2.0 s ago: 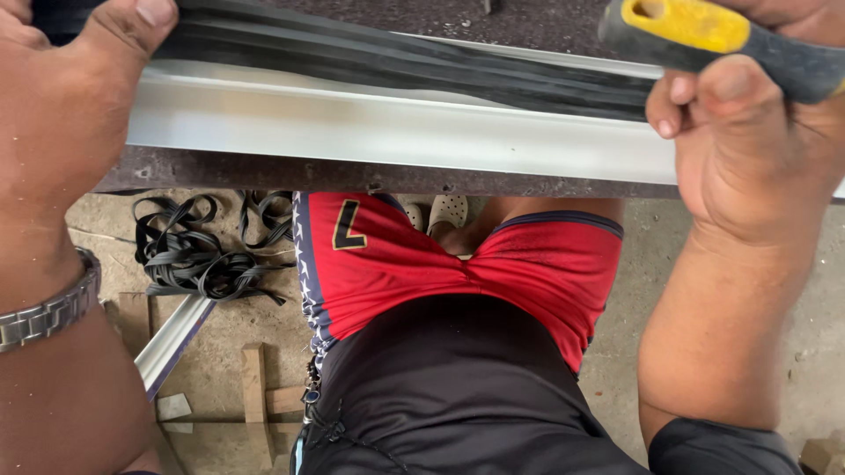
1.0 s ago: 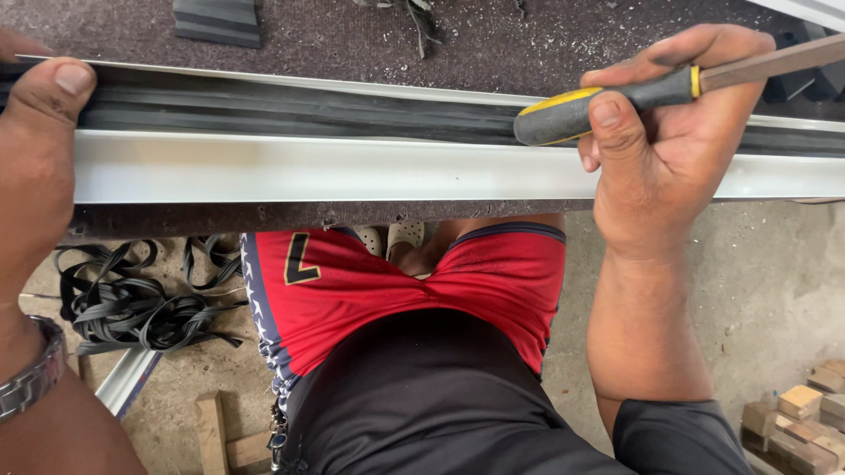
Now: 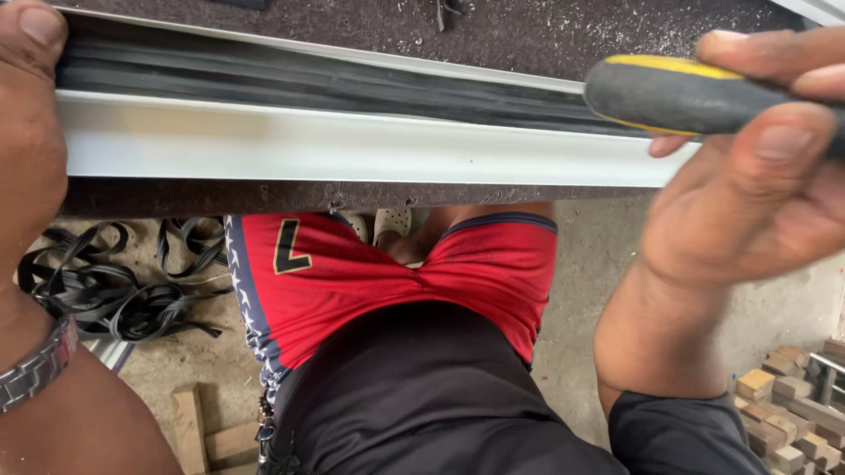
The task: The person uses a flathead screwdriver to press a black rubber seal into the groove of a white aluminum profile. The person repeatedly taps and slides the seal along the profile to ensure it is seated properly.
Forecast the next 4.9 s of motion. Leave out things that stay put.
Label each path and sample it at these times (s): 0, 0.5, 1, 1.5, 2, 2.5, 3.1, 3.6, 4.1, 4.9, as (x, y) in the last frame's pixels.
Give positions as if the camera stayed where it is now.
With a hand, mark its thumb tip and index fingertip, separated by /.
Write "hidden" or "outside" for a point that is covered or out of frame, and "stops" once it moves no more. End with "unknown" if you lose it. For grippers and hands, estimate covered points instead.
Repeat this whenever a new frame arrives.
metal file with yellow and black handle: (726, 103) (761, 123) (695, 109) (658, 101) (715, 136) (644, 88) (699, 119) (627, 123) (687, 134) (722, 94)
long black ribbed rubber seal: (357, 87) (364, 88) (350, 94) (347, 85) (364, 77) (347, 74) (361, 78) (355, 81) (368, 72) (372, 68)
left hand: (75, 78)/(74, 96) (78, 93)/(46, 110) (79, 100)/(45, 124) (69, 102)/(51, 120) (70, 120)/(55, 114) (90, 92)/(58, 90) (82, 93)/(82, 86) (84, 94)/(97, 81) (71, 102)/(47, 96) (66, 102)/(68, 103)
right hand: (636, 110)/(669, 83) (613, 113)/(652, 87) (663, 83)/(680, 80) (619, 81)/(631, 97) (606, 69)/(614, 99) (539, 78)/(562, 102) (585, 49)/(569, 71) (555, 104)/(577, 76) (593, 105)/(594, 119) (596, 36)/(587, 48)

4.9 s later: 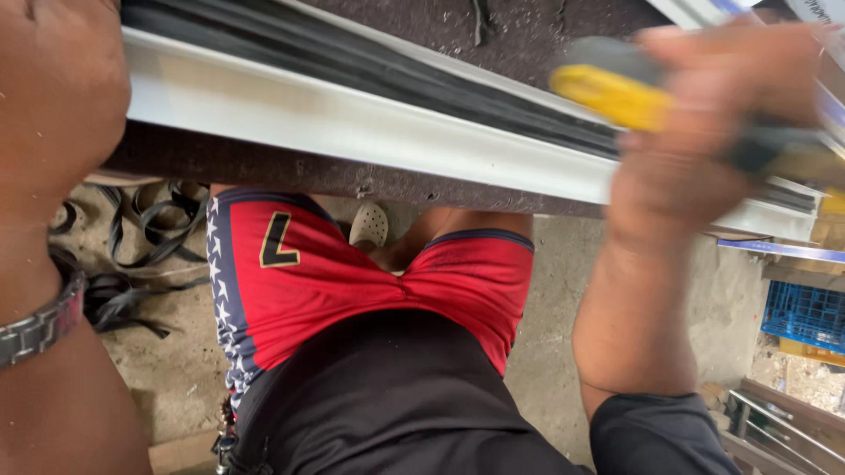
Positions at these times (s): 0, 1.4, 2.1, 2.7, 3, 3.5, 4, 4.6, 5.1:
metal file with yellow and black handle: (739, 129) (708, 132) (614, 128) (649, 107) (674, 96) (582, 95) (570, 122) (570, 98) (592, 99)
long black ribbed rubber seal: (383, 73) (390, 79) (355, 81) (355, 77) (360, 75) (330, 79) (326, 83) (318, 76) (328, 68)
left hand: (52, 64)/(52, 65) (117, 27)/(130, 35) (106, 12)/(116, 34) (94, 17)/(114, 38) (114, 18)/(115, 32) (109, 5)/(94, 10) (105, 7)/(83, 9) (104, 13)/(72, 7) (128, 20)/(86, 11)
right hand: (641, 69)/(622, 79) (561, 45)/(545, 61) (487, 90)/(503, 79) (552, 29)/(525, 47) (492, 92)/(487, 89) (471, 74)/(483, 62) (472, 84)/(474, 89) (468, 75)/(472, 79) (470, 25)/(467, 13)

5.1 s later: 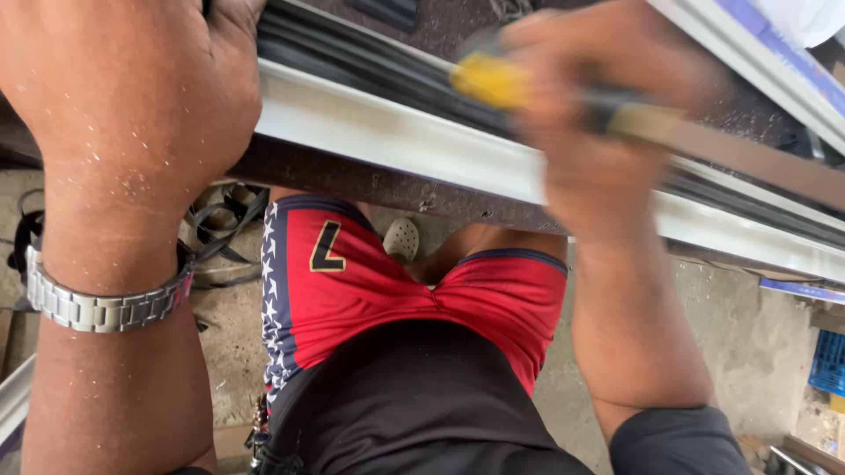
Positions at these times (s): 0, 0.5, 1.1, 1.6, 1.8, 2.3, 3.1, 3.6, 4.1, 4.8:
metal file with yellow and black handle: (654, 127) (716, 122) (606, 122) (705, 129) (676, 60) (580, 147) (844, 223) (760, 156) (781, 205) (812, 236)
long black ribbed rubber seal: (389, 75) (416, 77) (378, 75) (406, 66) (384, 66) (88, 222) (566, 198) (610, 170) (594, 184) (580, 185)
left hand: (220, 18)/(186, 7) (219, 28)/(186, 27) (214, 20)/(188, 25) (213, 41)/(184, 25) (216, 68)/(186, 37) (90, 301)/(21, 254) (559, 284)/(521, 166) (580, 272)/(584, 142) (563, 277)/(561, 152) (521, 275)/(537, 146)
right hand: (540, 46)/(535, 34) (561, 73)/(560, 71) (504, 81)/(496, 72) (495, 71)/(493, 72) (521, 56)/(512, 60) (334, 292)/(265, 218) (770, 161)/(721, 124) (723, 137)/(703, 120) (723, 171)/(716, 143) (737, 190)/(735, 155)

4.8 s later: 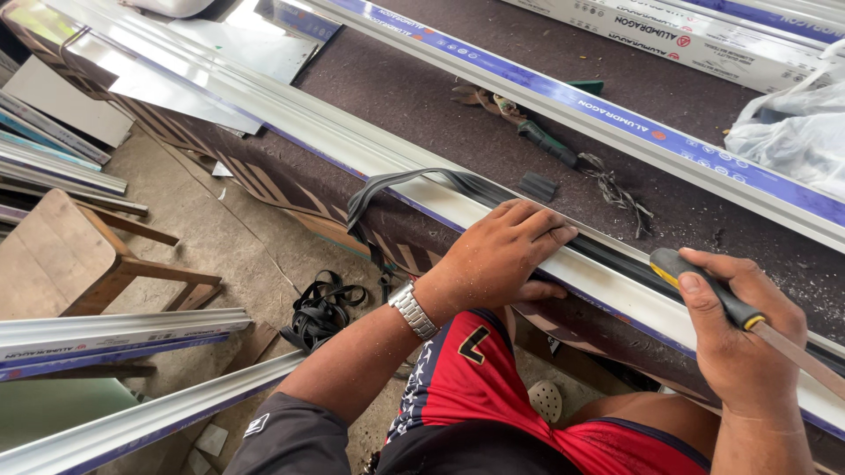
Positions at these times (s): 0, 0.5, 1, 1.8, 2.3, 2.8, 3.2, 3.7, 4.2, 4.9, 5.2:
metal file with yellow and black handle: (753, 321) (774, 347) outside outside outside outside outside outside (758, 348) (783, 354) (781, 355)
long black ribbed rubber seal: (594, 251) (578, 244) (609, 297) (698, 330) (695, 325) (686, 320) (695, 327) (649, 306) (627, 276) (606, 277) (601, 273)
left hand: (562, 294)/(574, 228) (493, 264)/(542, 210) (513, 313)/(567, 262) (621, 354)/(677, 303) (627, 352)/(683, 300) (624, 350)/(679, 300) (623, 351)/(677, 302) (591, 287)/(595, 254) (549, 236)/(545, 231) (540, 235)/(515, 231) (538, 231)/(512, 232)
right hand: (685, 275)/(689, 262) (681, 276)/(684, 256) (783, 359)/(775, 336) (832, 358)/(823, 384) (805, 338)/(797, 370) (797, 342)/(802, 373) (804, 342)/(806, 373) (786, 327)/(786, 358) (784, 336)/(799, 345) (798, 339)/(792, 353) (800, 344)/(796, 355)

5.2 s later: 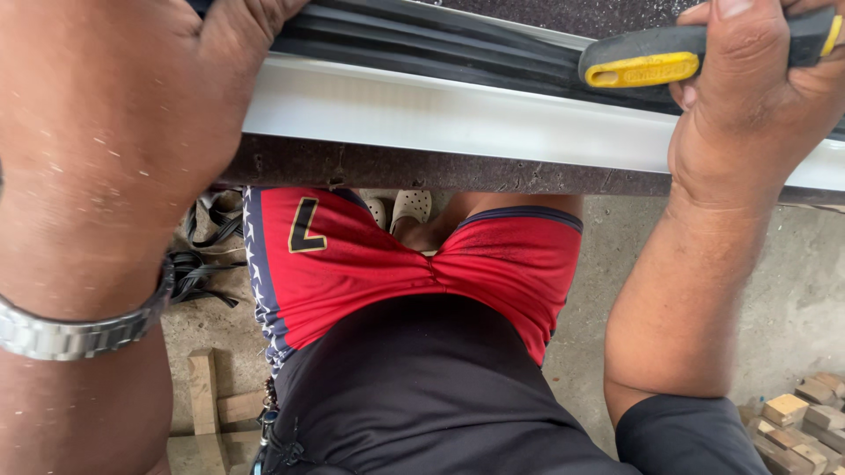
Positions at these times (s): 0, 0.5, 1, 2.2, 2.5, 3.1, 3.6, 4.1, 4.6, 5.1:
metal file with yellow and black handle: (706, 50) (726, 48) (787, 72) (812, 132) (840, 135) outside (827, 119) (809, 121) outside outside
long black ribbed rubber seal: (436, 42) (448, 42) (437, 42) (454, 49) (460, 46) (457, 38) (455, 44) (459, 42) (488, 43) (472, 45)
left hand: (274, 7)/(227, 34) outside/(246, 12) outside/(260, 12) (287, 17)/(238, 13) (272, 19)/(232, 23) outside outside outside (263, 7)/(244, 12) (269, 16)/(242, 10)
right hand: (738, 22)/(723, 40) (751, 11)/(741, 23) (801, 40)/(800, 43) (752, 76)/(731, 93) (771, 72)/(737, 92) (754, 38)/(700, 55) (754, 73)/(718, 96) (736, 53)/(712, 81) (805, 45)/(762, 61) (780, 35)/(736, 61)

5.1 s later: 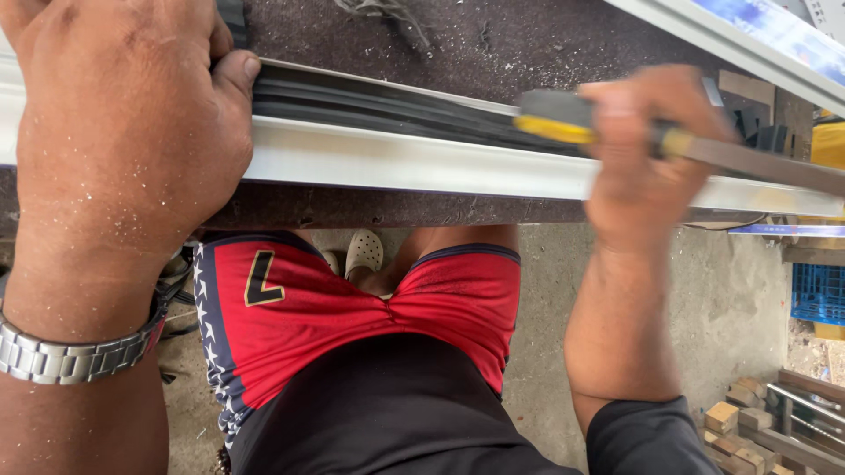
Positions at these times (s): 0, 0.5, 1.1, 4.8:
metal file with yellow and black handle: (680, 142) (655, 138) (682, 141) (580, 110)
long black ribbed rubber seal: (403, 110) (396, 109) (414, 112) (497, 124)
left hand: (223, 93)/(198, 89) (228, 103)/(196, 92) (254, 122)/(219, 97) (383, 138)/(424, 109)
right hand: (619, 97)/(598, 114) (575, 100)/(573, 123) (636, 83)/(598, 96) (612, 114)/(604, 127)

